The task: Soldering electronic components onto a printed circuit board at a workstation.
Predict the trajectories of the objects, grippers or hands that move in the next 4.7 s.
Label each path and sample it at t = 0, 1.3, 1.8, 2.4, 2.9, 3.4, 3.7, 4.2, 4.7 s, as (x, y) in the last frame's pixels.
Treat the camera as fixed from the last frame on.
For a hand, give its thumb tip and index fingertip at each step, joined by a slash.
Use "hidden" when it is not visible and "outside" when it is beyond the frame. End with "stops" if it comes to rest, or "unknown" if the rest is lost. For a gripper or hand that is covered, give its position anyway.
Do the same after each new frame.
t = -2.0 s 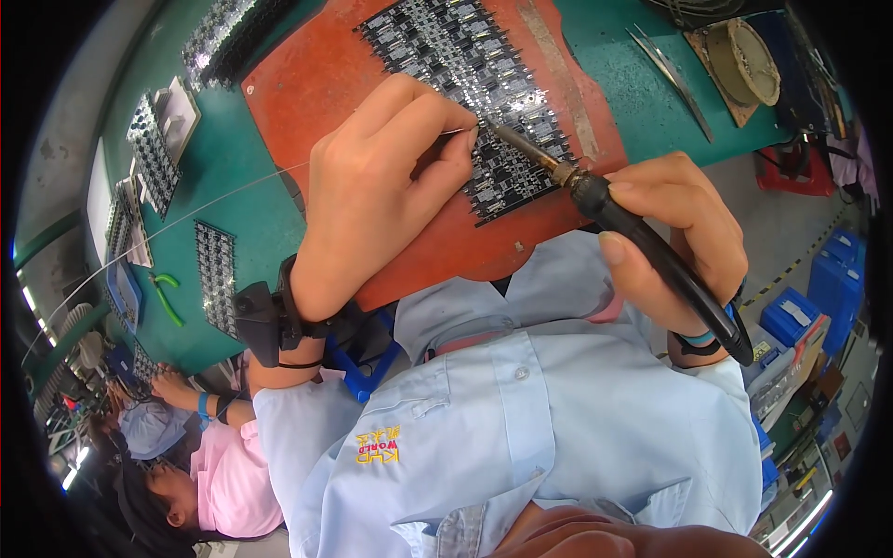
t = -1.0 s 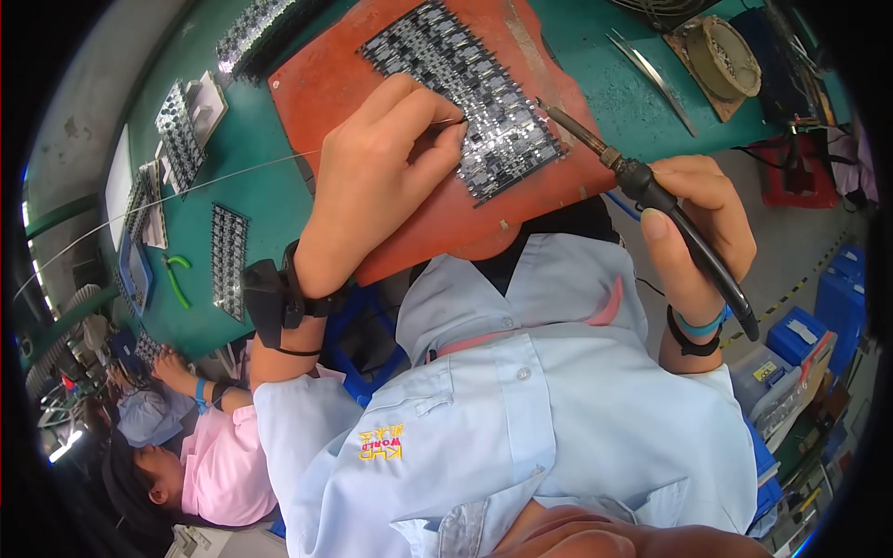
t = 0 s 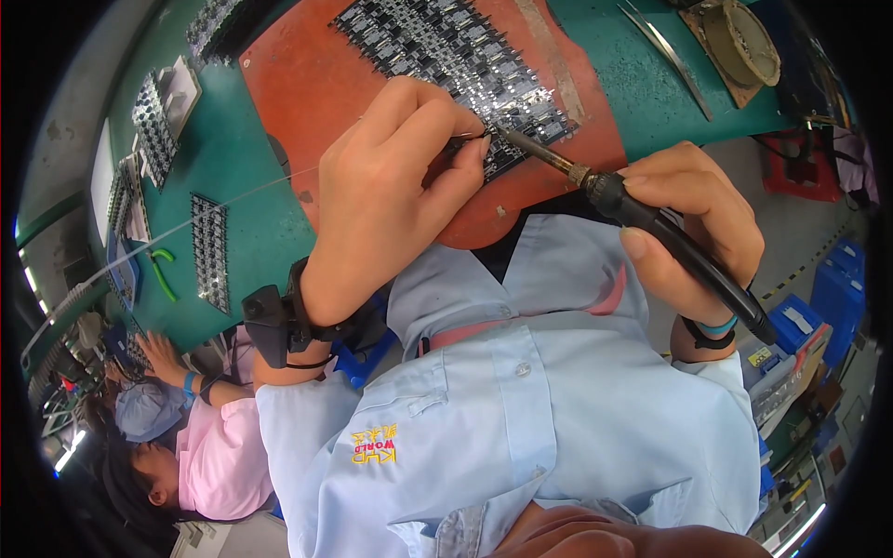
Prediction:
black soldering iron: (636, 213) (629, 227) (628, 224) (660, 201) (658, 206) (656, 206) (668, 197) (622, 200) (653, 171)
thin silver solder wire: (276, 181) (279, 180) (278, 179) (271, 186) (261, 185) (266, 180) (268, 181) (268, 293) (235, 207)
left hand: (470, 146)/(467, 135) (472, 145)/(469, 133) (472, 143)/(466, 131) (470, 147)/(463, 136) (455, 142)/(456, 128) (465, 150)/(463, 133) (464, 154)/(461, 141) (499, 286)/(500, 259) (433, 238)/(455, 227)
right hand: (627, 239)/(634, 182) (622, 241)/(630, 199) (618, 240)/(628, 198) (648, 224)/(668, 180) (644, 227)/(664, 179) (641, 228)/(660, 179) (652, 222)/(678, 172) (595, 270)/(606, 188) (644, 248)/(642, 166)

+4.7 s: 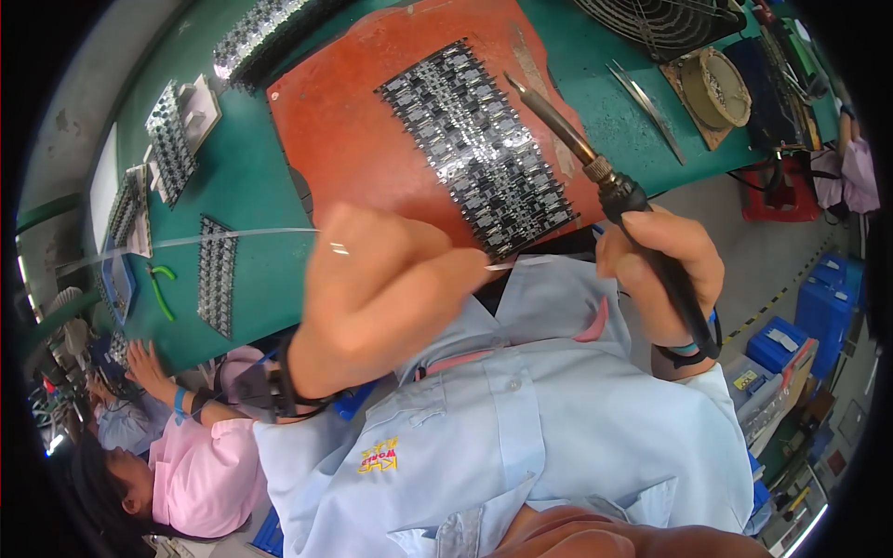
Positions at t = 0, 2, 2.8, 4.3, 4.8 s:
black soldering iron: (628, 209) hidden (602, 252) (610, 242) (632, 221)
thin silver solder wire: (272, 230) (245, 135) (282, 143) (282, 145) (273, 143)
left hand: (446, 269)/(470, 258) (416, 197)/(432, 176) (437, 203)/(443, 206) (435, 206)/(438, 208) unknown

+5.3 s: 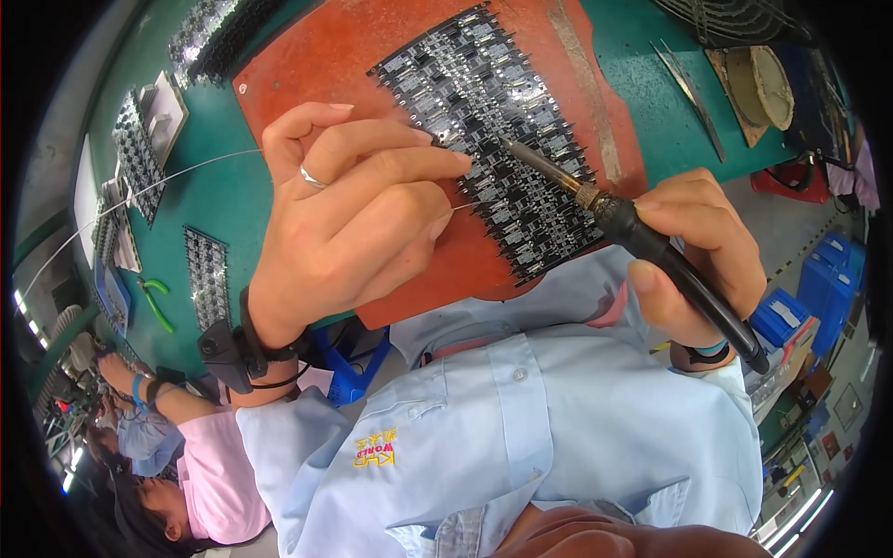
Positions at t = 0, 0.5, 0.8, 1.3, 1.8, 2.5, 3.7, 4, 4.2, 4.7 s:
black soldering iron: (638, 237) (636, 243) (635, 244) (638, 243) (630, 252) (635, 249) (635, 220) stops
thin silver solder wire: (227, 156) (219, 149) (223, 127) (231, 118) (245, 132) (245, 135) (215, 114) (231, 96) (228, 87) (242, 83)
left hand: (418, 203)/(417, 209) (421, 164)/(435, 148) (427, 165)/(446, 150) (432, 160)/(460, 145) (435, 187)/(439, 190) (436, 184)/(444, 187) (407, 150)/(419, 132) (426, 135)/(441, 117) (427, 135)/(443, 112) (442, 135)/(454, 117)
right hand: (628, 263)/(644, 205) (629, 270)/(644, 214) (632, 269)/(647, 213) (625, 278)/(644, 211) (624, 274)/(639, 220) (620, 284)/(643, 216) (627, 251)/(638, 183) stops

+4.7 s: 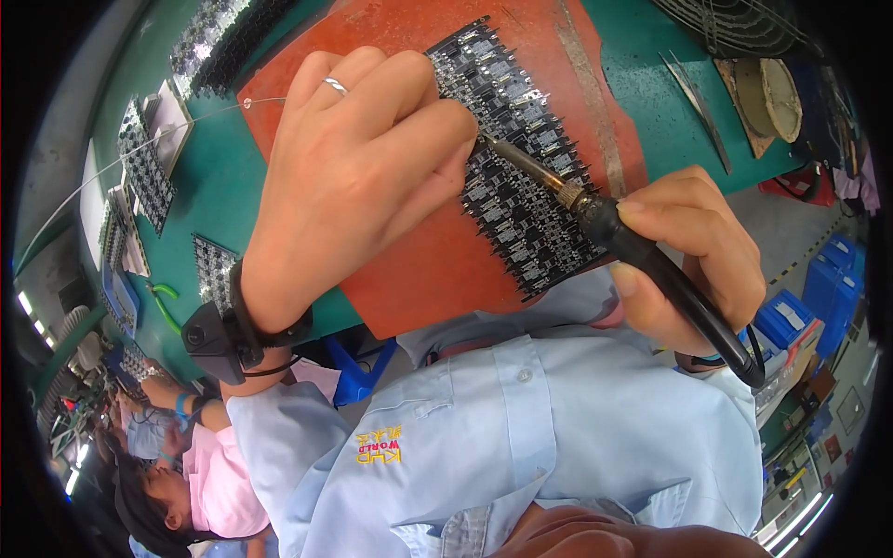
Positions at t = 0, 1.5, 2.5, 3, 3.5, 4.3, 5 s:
black soldering iron: (624, 241) (632, 239) (634, 222) (623, 223) (625, 229) (612, 217) (641, 203)
thin silver solder wire: (241, 105) (239, 132) (189, 171) (206, 167) (222, 150) (232, 184) (227, 191)
left hand: (438, 152)/(450, 135) (428, 183)/(423, 182) (369, 109)/(381, 90) (405, 143)/(417, 130) (431, 135)/(441, 125) (416, 181)/(418, 172) (413, 188)/(415, 177)
right hand: (618, 270)/(629, 206) (625, 278)/(644, 204) (624, 248)/(638, 190) (618, 264)/(626, 193) (622, 268)/(628, 200) (613, 256)/(618, 180) (639, 251)/(653, 169)

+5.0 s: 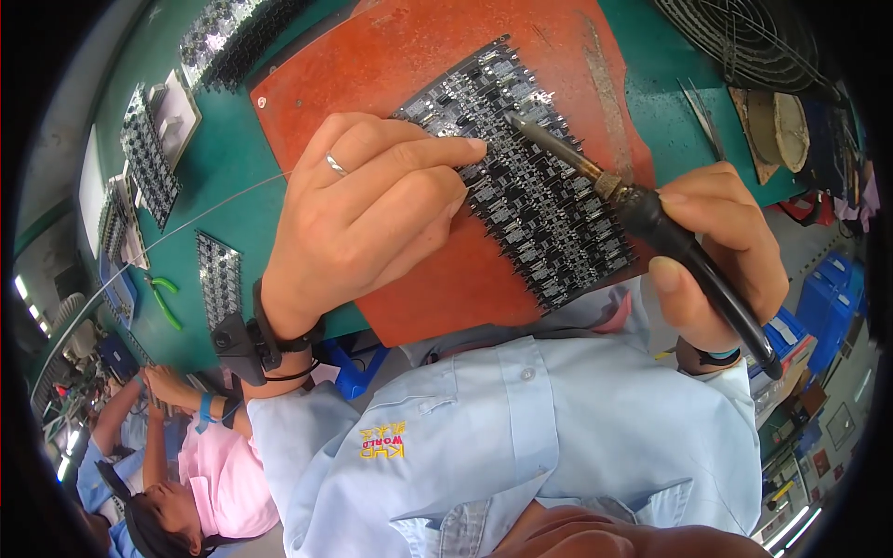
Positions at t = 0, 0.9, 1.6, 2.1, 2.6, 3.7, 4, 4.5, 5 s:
black soldering iron: (656, 229) (635, 211) (630, 217) (621, 217) hidden (647, 198) (629, 191) (625, 195) (622, 200)
thin silver solder wire: (248, 188) (218, 172) (239, 153) (240, 179) (240, 179) (212, 193) (200, 177) (215, 171) (229, 153)
left hand: (436, 196)/(442, 187) (409, 143)/(408, 125) (435, 132)/(451, 116) (417, 165)/(423, 163) (420, 174)/(422, 169) (384, 176)/(382, 164) (385, 146)/(360, 128) (402, 119)/(407, 106) (417, 115)/(427, 104)
right hand: (650, 272)/(670, 199) (630, 242)/(637, 178) (624, 257)/(633, 184) (612, 253)/(624, 180) unknown

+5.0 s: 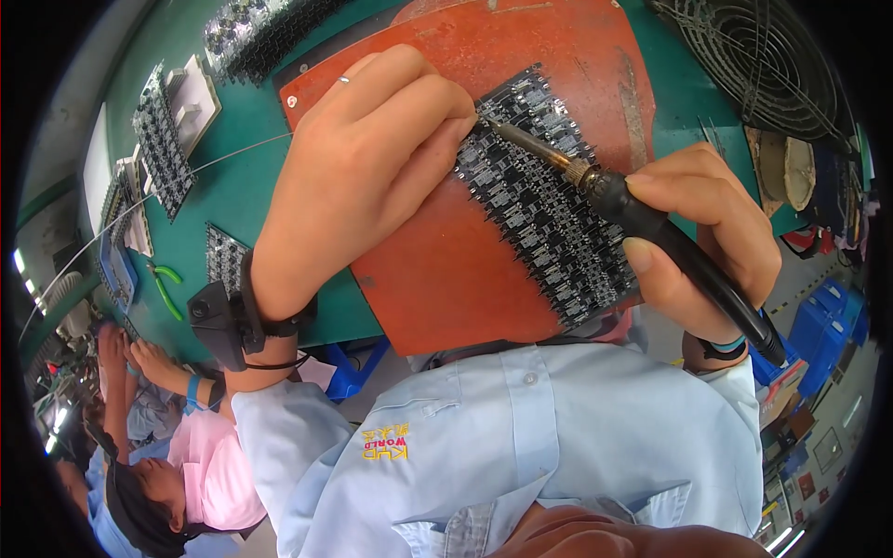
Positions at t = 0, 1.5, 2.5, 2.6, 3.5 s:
black soldering iron: (638, 218) (652, 250) (668, 240) (669, 241) (733, 179)
thin silver solder wire: (253, 145) (263, 198) (259, 191) (259, 191) (190, 209)
black circuit board panel: (543, 194) (561, 213) (566, 204) (567, 205) (559, 202)
left hand: (443, 122)/(455, 112) (436, 200)/(446, 199) (434, 192)/(447, 190) (435, 192)/(448, 190) (464, 194)/(531, 120)
right hand: (633, 257)/(639, 184) (641, 278)/(663, 221) (651, 272)/(677, 210) (652, 272)/(678, 209) (753, 216)/(744, 180)

